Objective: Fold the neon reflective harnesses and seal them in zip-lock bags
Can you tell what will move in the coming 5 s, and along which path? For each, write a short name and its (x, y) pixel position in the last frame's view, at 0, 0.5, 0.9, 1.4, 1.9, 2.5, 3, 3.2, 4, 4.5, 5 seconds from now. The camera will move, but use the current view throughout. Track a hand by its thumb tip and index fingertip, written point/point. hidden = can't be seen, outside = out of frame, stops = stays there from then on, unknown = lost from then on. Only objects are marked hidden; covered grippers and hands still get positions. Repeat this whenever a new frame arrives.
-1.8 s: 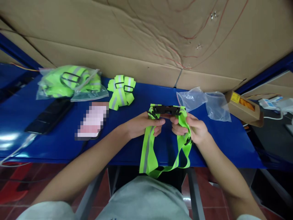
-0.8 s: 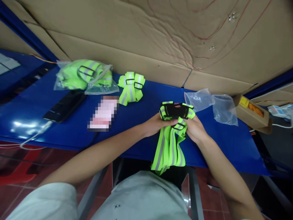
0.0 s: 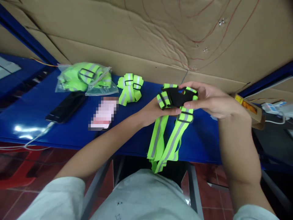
neon reflective harness: (172, 120) (170, 122) (164, 128) (167, 129) (172, 125) (173, 126) (179, 121) (178, 123) (176, 120) (171, 125) (174, 123)
left hand: (182, 113)/(182, 101) (176, 115)/(177, 112) (175, 117)/(174, 113) (177, 120)/(176, 113) (177, 120)/(177, 115) (178, 123)/(177, 116) (177, 134)/(180, 128) (171, 124)/(172, 123) (177, 119)/(177, 102) (174, 105)/(171, 107) (183, 122)/(181, 115)
right hand: (182, 106)/(178, 89) (178, 105)/(180, 96) (174, 117)/(167, 112) (171, 118)/(172, 110) (176, 114)/(180, 107) (180, 105)/(183, 99) (188, 105)/(194, 97) (185, 110)/(190, 103) (182, 104)/(184, 99) (174, 109)/(171, 100) (176, 106)/(178, 100)

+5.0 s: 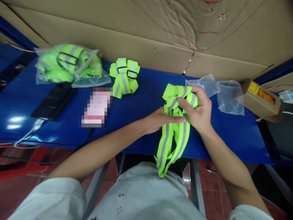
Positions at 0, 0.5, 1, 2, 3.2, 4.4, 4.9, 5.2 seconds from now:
neon reflective harness: (176, 119) (169, 127) (172, 124) (174, 125) (172, 120) (169, 117) (172, 111) (172, 110)
left hand: (187, 118)/(185, 108) (170, 94)/(172, 87) (174, 112)/(176, 82) (173, 96)/(176, 96) (169, 94)/(171, 93) (173, 110)/(172, 81) (182, 114)/(185, 112) (172, 91)/(178, 98)
right hand: (179, 97)/(182, 90) (175, 113)/(169, 104) (177, 109)/(175, 101) (179, 106)/(173, 102) (174, 109)/(172, 97) (173, 106)/(171, 96) (172, 106)/(178, 92) (178, 105)/(171, 101)

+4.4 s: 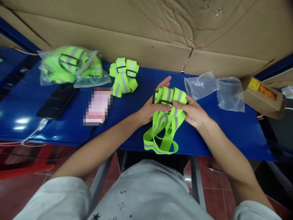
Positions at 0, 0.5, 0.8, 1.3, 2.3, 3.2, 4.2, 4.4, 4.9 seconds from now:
neon reflective harness: (168, 115) (170, 108) (171, 107) (169, 102) (167, 101) (168, 96) (166, 93) (164, 92) (160, 90)
clear zip-lock bag: (201, 85) (201, 85) (201, 85) (201, 85) (201, 85) (200, 84) (183, 80) (186, 76) (177, 79)
left hand: (172, 108)/(170, 79) (180, 112)/(184, 109) (170, 88)/(176, 96) (169, 108)/(168, 86) (170, 96)/(174, 94) (172, 97)/(170, 89) (168, 91)/(168, 85) (166, 88)/(166, 84) (160, 82)/(158, 81)
right hand: (171, 104)/(170, 94) (170, 104)/(176, 90) (177, 103)/(169, 99) (175, 100)/(175, 83) (168, 115)/(163, 106) (189, 90)/(193, 88) (188, 87)/(187, 90) (182, 93)/(180, 93) (171, 104)/(175, 102)

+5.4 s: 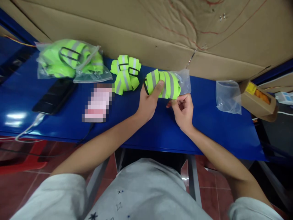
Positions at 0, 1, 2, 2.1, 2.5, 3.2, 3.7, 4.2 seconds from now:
neon reflective harness: (163, 84) (172, 91) (173, 90) (172, 89) (176, 91) (172, 97) (158, 118) (170, 112)
clear zip-lock bag: (181, 82) (180, 91) (169, 93) (166, 93) (170, 93) (168, 98) (160, 113) (171, 110)
right hand: (173, 99)/(178, 102) (166, 101)/(177, 101) (188, 92)/(183, 92) (181, 100)/(182, 90) (174, 100)/(180, 96) (172, 108)/(173, 96) (171, 121)/(174, 122) (191, 104)/(188, 106)

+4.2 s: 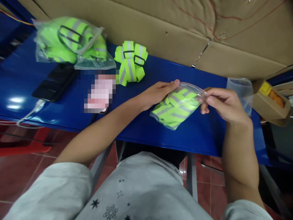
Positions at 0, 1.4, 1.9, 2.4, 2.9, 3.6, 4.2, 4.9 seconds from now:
neon reflective harness: (176, 108) (174, 103) (163, 100) (168, 102) (173, 102) (173, 105) (173, 103) (178, 107)
clear zip-lock bag: (178, 105) (178, 96) (169, 94) (173, 94) (177, 96) (176, 98) (176, 96) (180, 100)
left hand: (184, 79)/(181, 96) (179, 75)/(183, 68) (179, 65)/(183, 67) (181, 86)/(183, 65) (176, 69)/(182, 72) (185, 103)/(185, 77) (181, 104)/(183, 74) (186, 89)/(185, 86)
right hand: (201, 101)/(197, 102) (197, 101)/(200, 87) (216, 100)/(217, 89) (197, 98)/(196, 98) (201, 94)/(205, 95) (201, 98)/(203, 95) (207, 93)/(209, 91) (209, 88)/(204, 94)

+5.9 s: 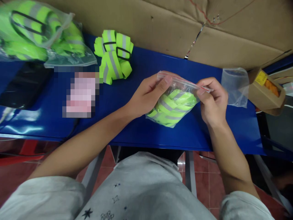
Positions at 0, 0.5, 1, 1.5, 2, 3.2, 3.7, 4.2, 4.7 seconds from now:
neon reflective harness: (172, 107) (173, 106) (173, 111) (170, 116) (169, 119) (177, 94) (184, 90) (197, 86) (197, 86)
clear zip-lock bag: (174, 100) (175, 100) (175, 104) (173, 109) (171, 114) (178, 93) (185, 87) (197, 85) (197, 85)
neon reflective harness: (114, 56) (114, 56) (114, 56) (114, 56) (114, 56) (114, 56) (134, 65) (150, 105) (180, 101)
clear zip-lock bag: (235, 87) (235, 87) (235, 87) (235, 87) (235, 87) (221, 78) (237, 84) stops
left hand: (173, 76)/(182, 83) (171, 76)/(176, 84) (178, 85)/(177, 87) (181, 92)/(177, 93) (179, 88)/(179, 96) (157, 75)/(154, 60) (138, 87)/(136, 72) (146, 127)/(149, 109) (166, 128)/(165, 103)
right hand: (197, 89)/(194, 92) (194, 87)/(195, 90) (191, 91)/(192, 95) (186, 97)/(186, 98) (182, 95)/(183, 97) (210, 90)/(209, 85) (168, 109)/(156, 106) (166, 116)/(150, 101) (181, 93)/(173, 88)

